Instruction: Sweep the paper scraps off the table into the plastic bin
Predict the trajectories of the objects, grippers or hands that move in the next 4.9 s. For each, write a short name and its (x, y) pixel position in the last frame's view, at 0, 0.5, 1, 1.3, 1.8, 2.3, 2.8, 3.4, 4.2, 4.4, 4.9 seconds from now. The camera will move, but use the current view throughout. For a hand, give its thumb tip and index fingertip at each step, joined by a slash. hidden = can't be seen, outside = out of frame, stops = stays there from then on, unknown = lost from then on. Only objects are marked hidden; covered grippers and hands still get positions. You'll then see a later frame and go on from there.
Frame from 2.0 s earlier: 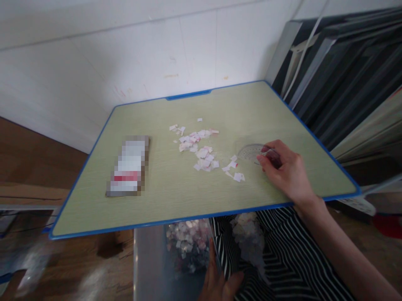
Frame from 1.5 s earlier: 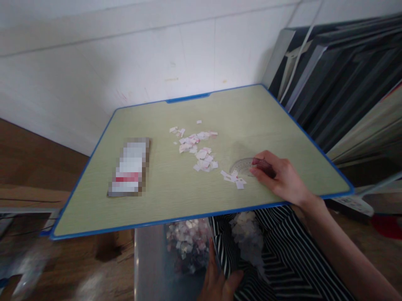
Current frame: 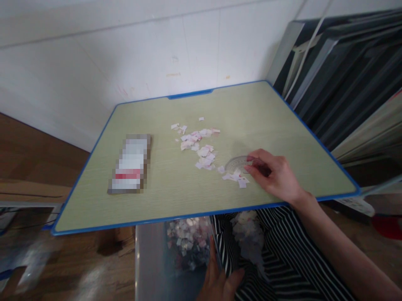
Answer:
clear plastic protractor: (239, 164) (248, 176) (249, 165) (245, 180) (250, 201) (256, 161) (237, 158) (206, 181) (217, 173) (219, 168) (226, 174)
small bunch of white paper scraps: (236, 176) (238, 184) (238, 185) (240, 193) (245, 213) hidden hidden hidden hidden hidden hidden
right hand: (248, 165)/(247, 162) (254, 176)/(255, 175) (257, 166)/(262, 172) (254, 179)/(257, 186) (257, 201)/(260, 206) (263, 164)/(270, 172) (242, 161)/(249, 170) (214, 185)/(220, 192) (223, 174)/(230, 182) (225, 171)/(231, 179) (234, 175)/(243, 185)

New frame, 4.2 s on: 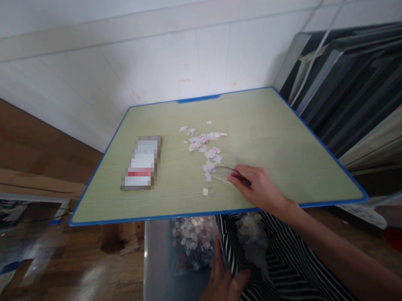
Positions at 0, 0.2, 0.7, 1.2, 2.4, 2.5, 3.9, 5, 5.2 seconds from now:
clear plastic protractor: (224, 174) (226, 169) (233, 175) (236, 165) (242, 166) (243, 167) (233, 141) (236, 154) (242, 158)
small clump of pale paper scraps: hidden hidden hidden hidden (229, 167) (230, 168) (240, 168) stops
right hand: (231, 175)/(237, 183) (232, 172)/(237, 180) (242, 176)/(250, 186) (241, 169)/(250, 180) (246, 171)/(255, 182) (248, 170)/(258, 181) (238, 142)/(241, 147) (243, 155)/(246, 160) (249, 159)/(252, 165)

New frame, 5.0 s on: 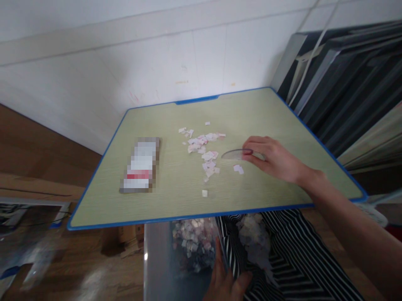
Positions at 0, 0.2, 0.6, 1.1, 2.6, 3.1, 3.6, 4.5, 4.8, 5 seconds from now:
clear plastic protractor: (234, 155) (240, 159) (241, 162) (241, 173) (218, 179) (223, 180) (227, 175) (231, 181) (233, 177) (234, 178)
left hand: (234, 294)/(248, 276) (236, 296)/(249, 275) (237, 297)/(248, 276) (235, 293)/(247, 276) outside/(250, 276) (243, 298)/(253, 275) (241, 300)/(250, 275) (240, 290)/(251, 274) stops
right hand: (241, 156)/(245, 161) (248, 160)/(251, 166) (246, 167)/(248, 173) (245, 178)/(245, 183) (224, 183)/(227, 189) (226, 183)/(228, 187) (228, 180)/(229, 185) (236, 185)/(236, 190) (239, 182)/(239, 188) (238, 182)/(239, 188)

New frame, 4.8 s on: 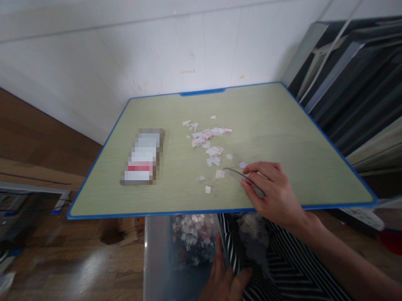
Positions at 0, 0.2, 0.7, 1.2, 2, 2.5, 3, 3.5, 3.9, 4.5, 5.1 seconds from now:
clear plastic protractor: (239, 174) (240, 175) (245, 174) (250, 174) (236, 167) (241, 170) (238, 177) (253, 168) (248, 164) stops
right hand: (245, 179)/(244, 185) (244, 180)/(244, 186) (248, 178)/(248, 186) (252, 176)/(254, 185) (240, 172)/(240, 176) (243, 178)/(245, 184) (243, 180)/(247, 187) (255, 172)/(257, 178) (252, 164)/(255, 172) stops

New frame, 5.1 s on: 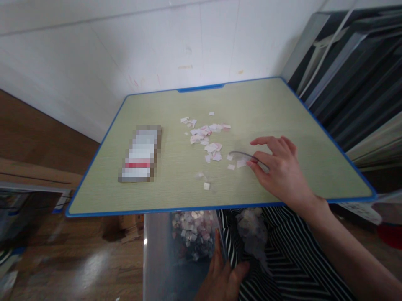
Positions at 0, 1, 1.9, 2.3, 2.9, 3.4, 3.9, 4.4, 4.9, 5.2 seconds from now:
clear plastic protractor: (245, 158) (250, 178) (269, 191) (260, 174) (259, 192) (260, 194) (262, 193) (254, 175) (231, 162) (208, 169)
small clump of pale paper scraps: (241, 163) (247, 180) (261, 198) (261, 198) (261, 206) (261, 207) hidden hidden hidden hidden
left hand: (236, 281)/(250, 267) (234, 279)/(249, 265) (233, 279)/(245, 263) (232, 278)/(247, 263) (232, 280)/(248, 264) (232, 279)/(248, 264) (232, 282)/(248, 264) (232, 275)/(246, 261) (237, 276)/(248, 262) (241, 279)/(250, 262)
right hand: (251, 159)/(253, 166) (263, 175)/(257, 179) (279, 187)/(275, 191) (270, 174)/(273, 181) (268, 193)/(267, 194) (267, 194)/(267, 196) (270, 193)/(274, 196) (262, 177)/(274, 185) (238, 165)/(249, 173) (216, 174)/(225, 180)

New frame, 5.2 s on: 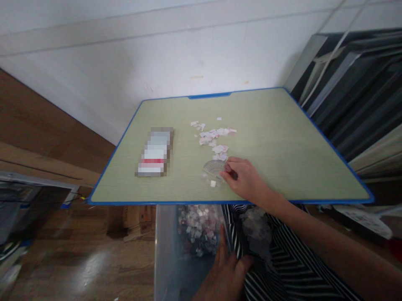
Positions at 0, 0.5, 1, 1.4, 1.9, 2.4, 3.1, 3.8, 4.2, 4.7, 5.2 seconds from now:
clear plastic protractor: (215, 168) (193, 181) (190, 187) (189, 191) (189, 191) (189, 189) (245, 136) (239, 156) (239, 157) (240, 154) (243, 155)
few translucent scraps: (212, 181) (196, 195) (195, 199) (195, 203) (194, 204) hidden hidden hidden hidden hidden hidden
right hand: (222, 173)/(231, 179) (201, 186)/(207, 191) (198, 189)/(205, 193) (196, 192)/(203, 196) (195, 192)/(201, 195) (197, 192)/(206, 193) (251, 138)/(255, 143) (244, 155)/(249, 160) (245, 158)/(249, 163) (246, 157)/(250, 161) (248, 156)/(253, 162)

